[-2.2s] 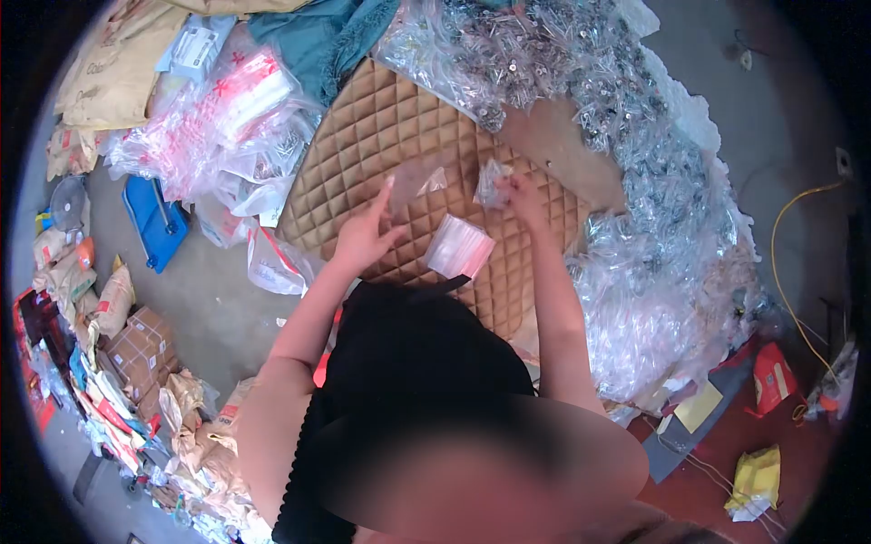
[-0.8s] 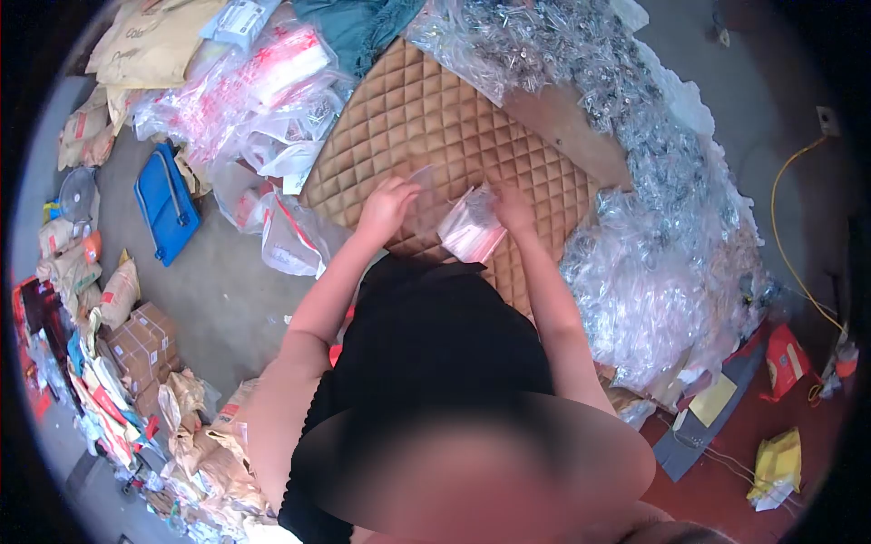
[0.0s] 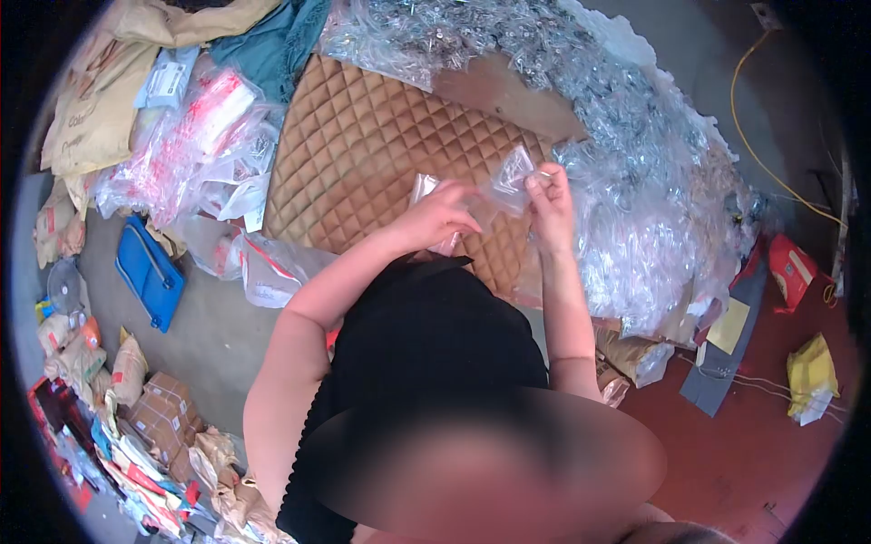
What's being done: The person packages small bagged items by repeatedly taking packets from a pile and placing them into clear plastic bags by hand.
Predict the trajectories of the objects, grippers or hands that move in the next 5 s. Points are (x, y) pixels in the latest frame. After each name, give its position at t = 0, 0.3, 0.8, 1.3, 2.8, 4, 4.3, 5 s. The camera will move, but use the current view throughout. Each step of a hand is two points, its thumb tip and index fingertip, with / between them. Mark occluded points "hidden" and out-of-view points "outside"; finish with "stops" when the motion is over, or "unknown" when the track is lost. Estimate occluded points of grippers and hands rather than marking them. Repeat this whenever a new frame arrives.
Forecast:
clear zip bag: (475, 211) (484, 234) (514, 236) (565, 245) hidden hidden hidden hidden
small packets of metal parts: (513, 177) (483, 223) (515, 230) (566, 242) hidden hidden hidden hidden
clear zip bag: hidden hidden hidden hidden (416, 173) (386, 142) (423, 133) (487, 218)
small packets of metal parts: hidden hidden hidden hidden (451, 90) (432, 59) (462, 128) (493, 209)
left hand: (466, 238)/(478, 234) (465, 246)/(478, 244) (504, 252)/(516, 253) (470, 221)/(477, 188) (407, 175)/(405, 173) (365, 164)/(367, 146) (426, 144)/(430, 137) (479, 236)/(486, 230)
right hand: (529, 181)/(534, 169) (503, 232)/(499, 222) (516, 268)/(504, 246) (573, 266)/(572, 261) (458, 72)/(456, 71) (419, 56)/(422, 49) (456, 124)/(449, 119) (495, 210)/(499, 185)

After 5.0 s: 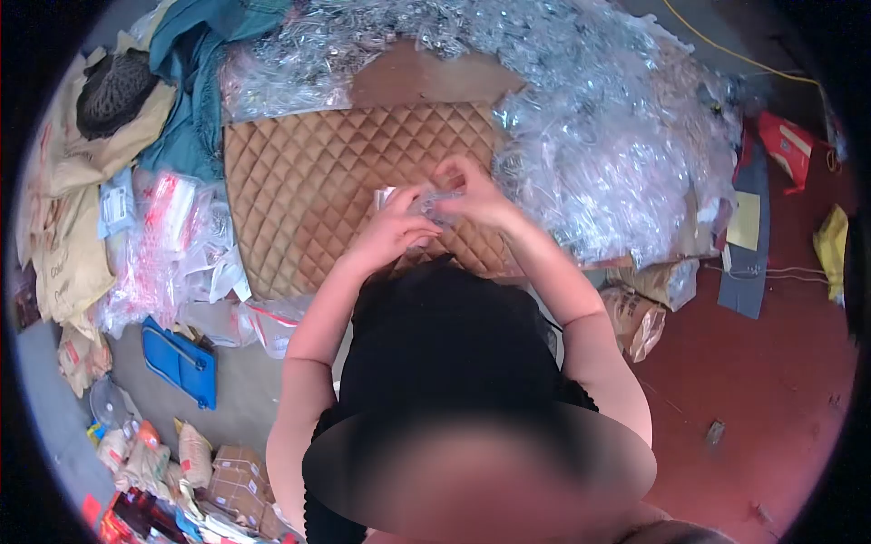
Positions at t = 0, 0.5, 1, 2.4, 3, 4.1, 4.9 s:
clear zip bag: (433, 215) (469, 235) (540, 241) hidden hidden hidden hidden
small packets of metal parts: (437, 203) (473, 227) (541, 237) hidden hidden hidden hidden
clear zip bag: hidden hidden hidden (366, 179) (326, 187) (341, 176) (450, 235)
small packets of metal parts: hidden hidden hidden (492, 59) (306, 78) (355, 115) (452, 226)
left hand: (430, 237)/(435, 229) (456, 242)/(463, 235) (397, 255)/(403, 223) (365, 184)/(354, 188) (317, 208)/(313, 201) (338, 186)/(341, 178) (441, 251)/(454, 247)
right hand: (439, 204)/(434, 177) (478, 254)/(476, 247) (558, 251)/(554, 246) (491, 48)/(492, 39) (306, 88)/(305, 70) (349, 120)/(353, 104) (461, 231)/(453, 210)

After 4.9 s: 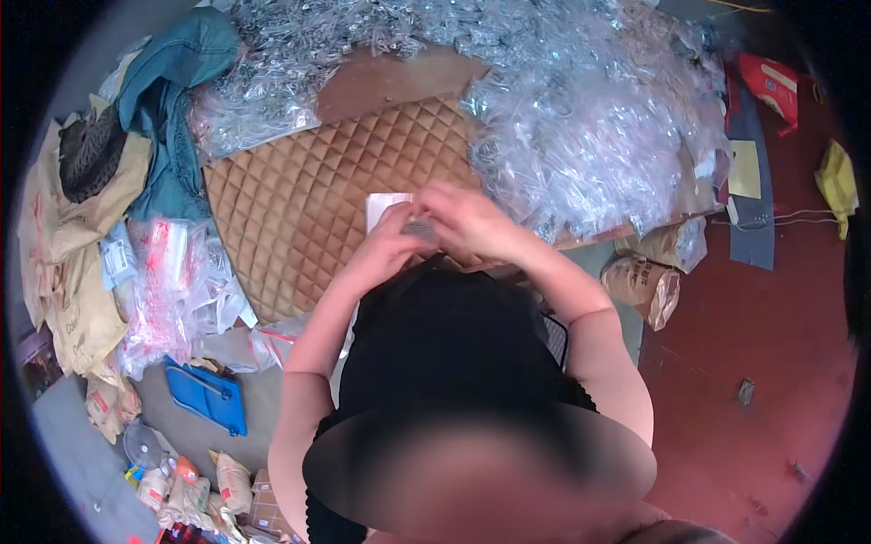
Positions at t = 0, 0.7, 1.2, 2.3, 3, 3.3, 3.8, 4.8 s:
clear zip bag: hidden hidden hidden (346, 201) (342, 178) (341, 192) (320, 204) (422, 216)
small packets of metal parts: hidden hidden hidden hidden (399, 55) (364, 73) (318, 104) (433, 204)
left hand: (420, 251)/(432, 245) (392, 259)/(389, 228) (375, 236)/(375, 233) (353, 194)/(343, 198) (340, 215)/(328, 196) (336, 208)/(336, 202) (304, 212)/(301, 208) (419, 233)/(431, 223)
right hand: (431, 228)/(419, 210) (593, 163)/(595, 155) (547, 58)/(558, 56) (543, 43)/(544, 39) (414, 46)/(412, 46) (354, 62)/(351, 54) (321, 111)/(316, 98) (447, 217)/(436, 200)

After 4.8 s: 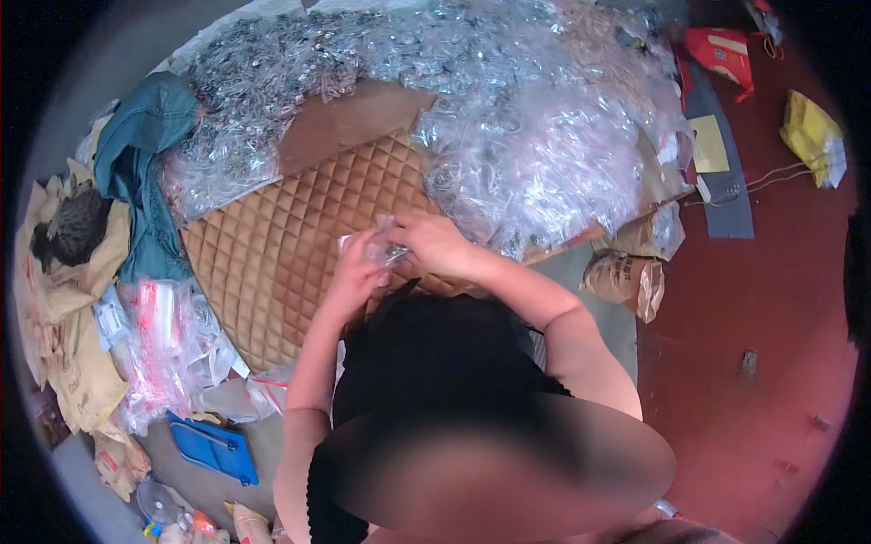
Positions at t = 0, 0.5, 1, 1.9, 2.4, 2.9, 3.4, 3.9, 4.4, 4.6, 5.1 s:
stack of red-striped zip bags: (351, 249) (351, 249) (351, 249) (369, 256) stops
clear zip bag: (382, 254) (409, 235) (433, 199) hidden hidden hidden hidden hidden hidden hidden hidden
small packets of metal parts: (389, 242) (408, 233) (434, 202) hidden hidden hidden hidden hidden hidden hidden hidden
clear zip bag: hidden hidden hidden hidden (322, 262) (312, 315) (271, 301) (303, 306) (352, 241) (374, 249) (405, 270)
small packets of metal parts: hidden hidden hidden hidden (292, 138) (241, 166) (256, 172) (273, 161) (364, 232) (383, 239) (405, 264)
left hand: (383, 271)/(391, 260) (406, 262)/(415, 255) (367, 201)/(370, 189) (349, 285)/(346, 282) (324, 254)/(324, 255) (302, 308)/(294, 309) (268, 314)/(264, 304) (285, 317)/(283, 309) (365, 264)/(374, 253) (379, 269)/(386, 262) (412, 290)/(422, 283)
right hand: (404, 253)/(391, 239) (451, 230)/(432, 209) (453, 201)/(451, 200) (439, 79)/(438, 77) (293, 140)/(281, 124) (243, 176)/(235, 159) (260, 190)/(247, 166) (280, 173)/(269, 158) (369, 239)/(372, 223) (384, 244)/(386, 229) (420, 274)/(407, 252)

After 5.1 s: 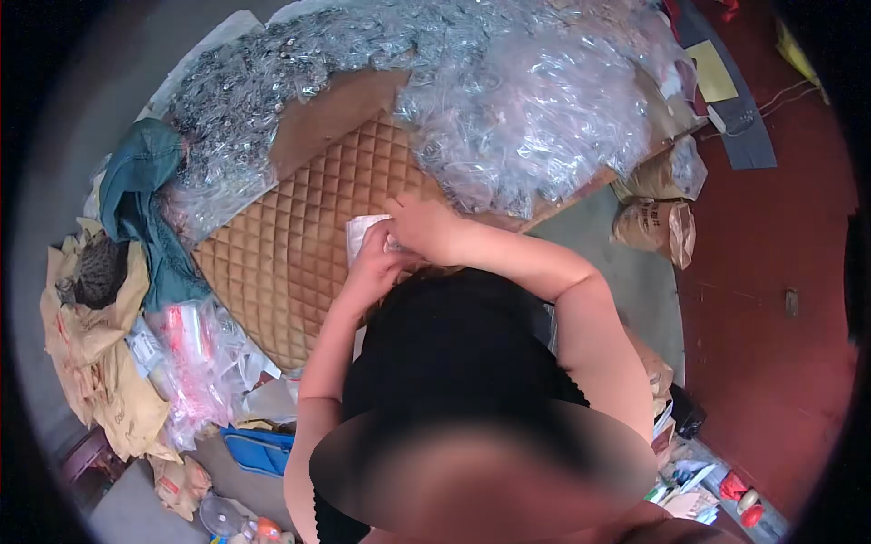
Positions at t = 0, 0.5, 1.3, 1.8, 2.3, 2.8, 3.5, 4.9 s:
stack of red-striped zip bags: (363, 237) (363, 237) (374, 244) (383, 244) stops
clear zip bag: (395, 246) (421, 178) hidden hidden hidden hidden hidden hidden
small packets of metal parts: (393, 241) (417, 187) hidden hidden hidden hidden hidden hidden
clear zip bag: hidden hidden hidden (326, 221) (304, 243) (273, 268) (328, 248) hidden
small packets of metal parts: hidden hidden (401, 71) (333, 73) (305, 138) (254, 182) (327, 216) hidden
left hand: (407, 265)/(415, 257) (351, 207)/(342, 190) (344, 262)/(344, 257) (312, 210)/(313, 213) (301, 233)/(294, 241) (290, 303)/(270, 289) (333, 267)/(336, 257) (378, 275)/(373, 267)
right hand: (410, 247)/(394, 228) (454, 183)/(443, 175) (410, 67)/(407, 60) (327, 74)/(326, 67) (291, 131)/(282, 131) (251, 189)/(242, 176) (318, 216)/(311, 204) (419, 69)/(416, 52)

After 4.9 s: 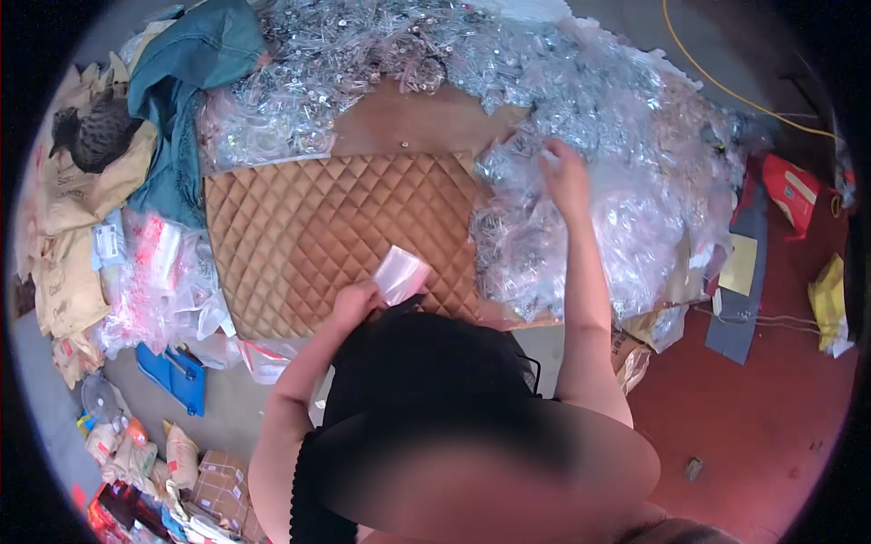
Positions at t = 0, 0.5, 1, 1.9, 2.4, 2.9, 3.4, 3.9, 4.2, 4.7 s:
clear zip bag: hidden hidden (357, 245) (291, 247) (371, 240) (405, 301) (447, 305) (601, 203) hidden hidden
small packets of metal parts: hidden (490, 109) (435, 77) (330, 143) (387, 215) (405, 290) (450, 304) (600, 207) hidden hidden
left hand: (381, 306)/(379, 296) (371, 292)/(370, 284) (350, 254)/(351, 252) (288, 259)/(280, 248) (367, 261)/(376, 250) (413, 319)/(422, 312) (437, 322)/(447, 316) (405, 277)/(409, 258) (383, 304)/(391, 287) (386, 293)/(384, 285)
right hand: (541, 160)/(549, 141) (485, 113)/(489, 106) (427, 81)/(431, 63) (335, 147)/(329, 128) (395, 223)/(399, 192) (421, 300)/(411, 273) (472, 326)/(456, 302) (619, 196)/(615, 184) (620, 203)/(628, 198) (550, 119)/(563, 110)

